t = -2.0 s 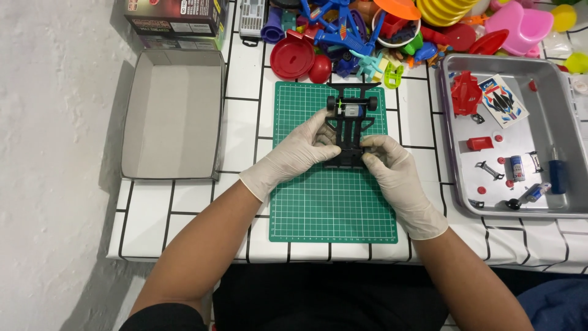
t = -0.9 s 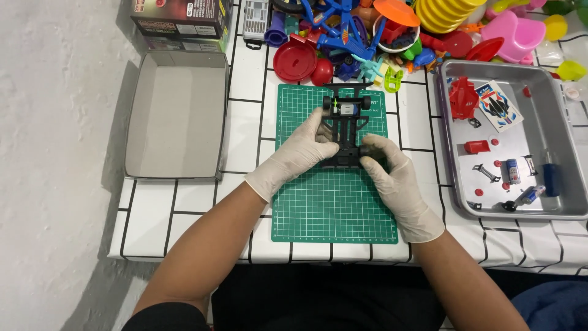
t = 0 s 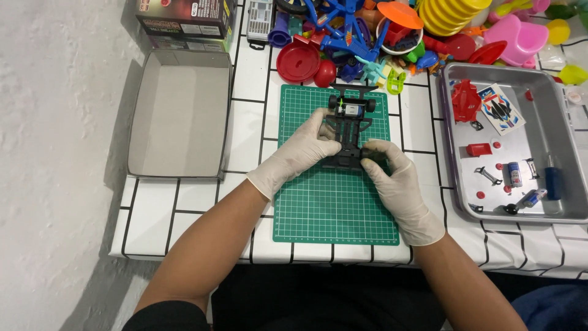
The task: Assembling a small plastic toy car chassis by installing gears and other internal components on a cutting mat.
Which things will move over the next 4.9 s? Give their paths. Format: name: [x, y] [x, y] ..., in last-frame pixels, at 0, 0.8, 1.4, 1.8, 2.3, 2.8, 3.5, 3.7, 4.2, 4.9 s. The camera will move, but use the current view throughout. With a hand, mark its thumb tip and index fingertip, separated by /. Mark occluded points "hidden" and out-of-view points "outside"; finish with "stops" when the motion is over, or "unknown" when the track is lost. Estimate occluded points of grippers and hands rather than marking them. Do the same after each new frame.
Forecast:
left hand: [336, 149]/[341, 117] [344, 151]/[341, 117] [349, 139]/[346, 121] [347, 141]/[346, 121] [346, 139]/[346, 115] [346, 139]/[346, 115] [347, 139]/[346, 114] [346, 139]/[346, 114] [347, 139]/[346, 114] [342, 128]/[338, 104]
right hand: [361, 161]/[366, 142] [361, 156]/[363, 143] [367, 158]/[368, 145] [372, 153]/[372, 138] [370, 156]/[372, 142] [371, 157]/[372, 144] [371, 158]/[375, 139] [372, 155]/[376, 138] [373, 154]/[375, 136] [376, 152]/[381, 132]

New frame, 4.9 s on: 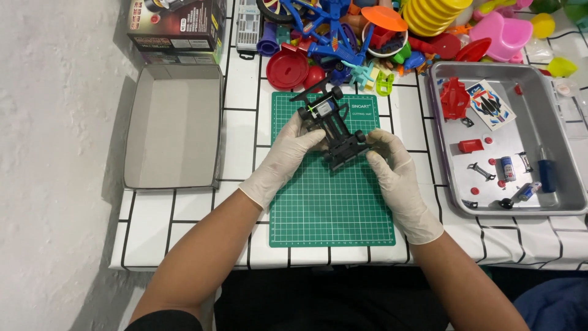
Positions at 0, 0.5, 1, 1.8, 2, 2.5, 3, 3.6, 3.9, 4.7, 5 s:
black toy car chassis: [333, 125] [343, 133] [364, 136] [343, 186] [342, 184] [332, 153] [329, 145] [312, 133] [308, 129] stops
left hand: [330, 132]/[326, 109] [345, 144]/[337, 118] [295, 117]/[354, 133] [353, 176]/[365, 167] [351, 173]/[362, 164] [333, 138]/[342, 129] [328, 132]/[335, 122] [307, 119]/[313, 103] [301, 114]/[306, 100] [301, 114]/[300, 102] [306, 116]/[308, 100]
right hand: [365, 154]/[369, 134] [365, 151]/[362, 156] [396, 139]/[390, 139] [370, 165]/[370, 173] [377, 156]/[371, 167] [412, 93]/[393, 109] [397, 102]/[383, 118] [383, 210]/[329, 199] [354, 171]/[335, 144] [348, 134]/[346, 130] [350, 136]/[348, 117]

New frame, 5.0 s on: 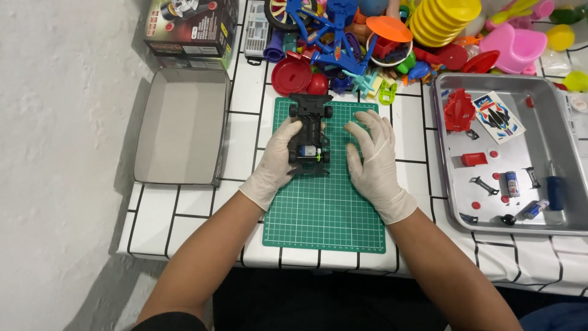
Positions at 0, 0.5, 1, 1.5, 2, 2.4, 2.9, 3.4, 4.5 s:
black toy car chassis: [311, 134] [314, 139] [319, 137] [321, 135] [325, 133] [324, 131] [325, 129] [319, 130] [314, 182]
left hand: [306, 122]/[309, 106] [311, 130]/[315, 113] [315, 127]/[319, 112] [316, 127]/[322, 113] [319, 141]/[325, 116] [318, 136]/[322, 115] [321, 127]/[326, 113] [314, 119]/[321, 120] [302, 173]/[326, 168]
right hand: [349, 142]/[347, 124] [313, 178]/[320, 142] [320, 168]/[322, 143] [325, 166]/[325, 144] [328, 163]/[329, 137] [328, 163]/[333, 130] [327, 160]/[335, 127] [323, 160]/[331, 129] [333, 221]/[331, 175]

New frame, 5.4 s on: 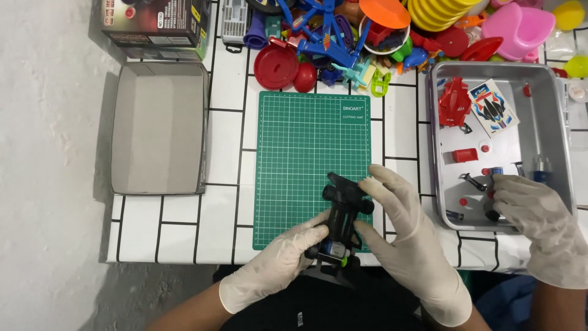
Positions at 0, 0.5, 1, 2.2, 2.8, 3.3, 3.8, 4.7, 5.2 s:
black toy car chassis: [341, 228] [338, 233] [337, 234] [334, 209] [335, 203] [336, 201] [337, 201] [326, 192] [320, 191]
black plastic battery clip: [473, 182] [473, 182] [473, 182] [473, 182] [473, 182] [473, 182] [472, 184] [469, 187] [396, 183]
left hand: [325, 225]/[340, 207] [328, 235]/[340, 209] [328, 233]/[337, 210] [323, 209]/[339, 196] [329, 208]/[335, 189] [329, 205]/[336, 187] [325, 203]/[337, 187] [314, 195]/[328, 179] [307, 193]/[324, 177]
right hand: [358, 223]/[361, 184] [351, 217]/[342, 189] [352, 215]/[346, 187] [369, 176]/[364, 165] [369, 188]/[366, 186] [362, 191]/[364, 178] [453, 186]/[458, 172] [491, 188]/[484, 178] [416, 188]/[410, 181]

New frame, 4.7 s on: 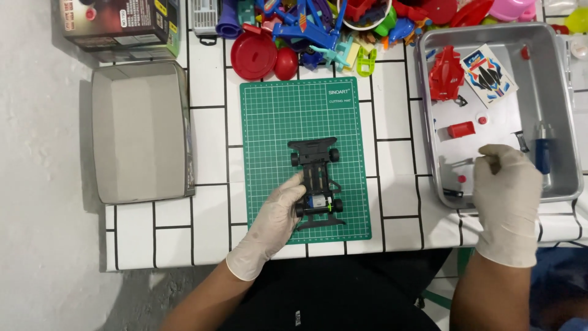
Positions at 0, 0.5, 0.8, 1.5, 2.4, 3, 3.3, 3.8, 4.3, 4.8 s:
black toy car chassis: [316, 182] [309, 181] [313, 187] [317, 190] [319, 190] [319, 190] [322, 192] [323, 194] [323, 194] [327, 196]
black plastic battery clip: [467, 162] [384, 167] [340, 185] [316, 186] [319, 186] [318, 188] [320, 190] [322, 193] stops
left hand: [302, 186]/[318, 168] [295, 184]/[313, 166] [306, 196]/[309, 174] [316, 198]/[318, 170] [315, 187]/[321, 175] [314, 184]/[320, 174] [318, 187]/[323, 177] [316, 189]/[325, 181] [317, 187]/[328, 184] [317, 193]/[329, 185]
right hand: [489, 161]/[482, 151] [406, 171]/[399, 163] [350, 201]/[352, 184] [330, 191]/[327, 176] [332, 192]/[327, 179] [320, 199]/[333, 181] [322, 194]/[331, 182] [329, 194]/[333, 188] [328, 195]/[331, 184] [332, 191]/[334, 191]

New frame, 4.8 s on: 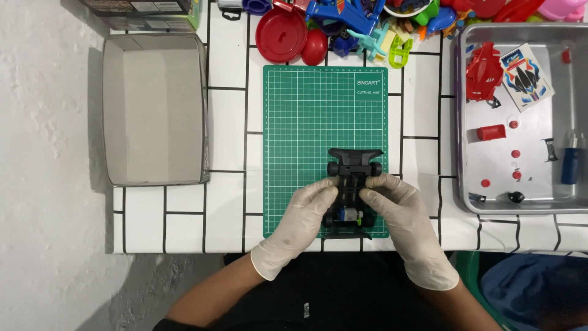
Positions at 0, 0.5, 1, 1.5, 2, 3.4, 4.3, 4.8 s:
black toy car chassis: [351, 193] [345, 197] [349, 204] [348, 205] [346, 206] [342, 197] [338, 187] [335, 183]
black plastic battery clip: [350, 190] [346, 194] hidden hidden hidden [343, 193] [338, 182] [335, 178]
left hand: [341, 190]/[354, 183] [340, 189]/[350, 180] [347, 203]/[348, 183] [348, 201]/[349, 183] [348, 199]/[350, 184] [340, 190]/[347, 174] [329, 191]/[329, 174] [328, 193]/[323, 174]
right hand: [356, 189]/[357, 188] [371, 184]/[376, 155] [360, 195]/[356, 172] [363, 197]/[355, 177] [362, 198]/[356, 179] [374, 181]/[362, 151] [354, 172]/[350, 160] [350, 166]/[345, 156]

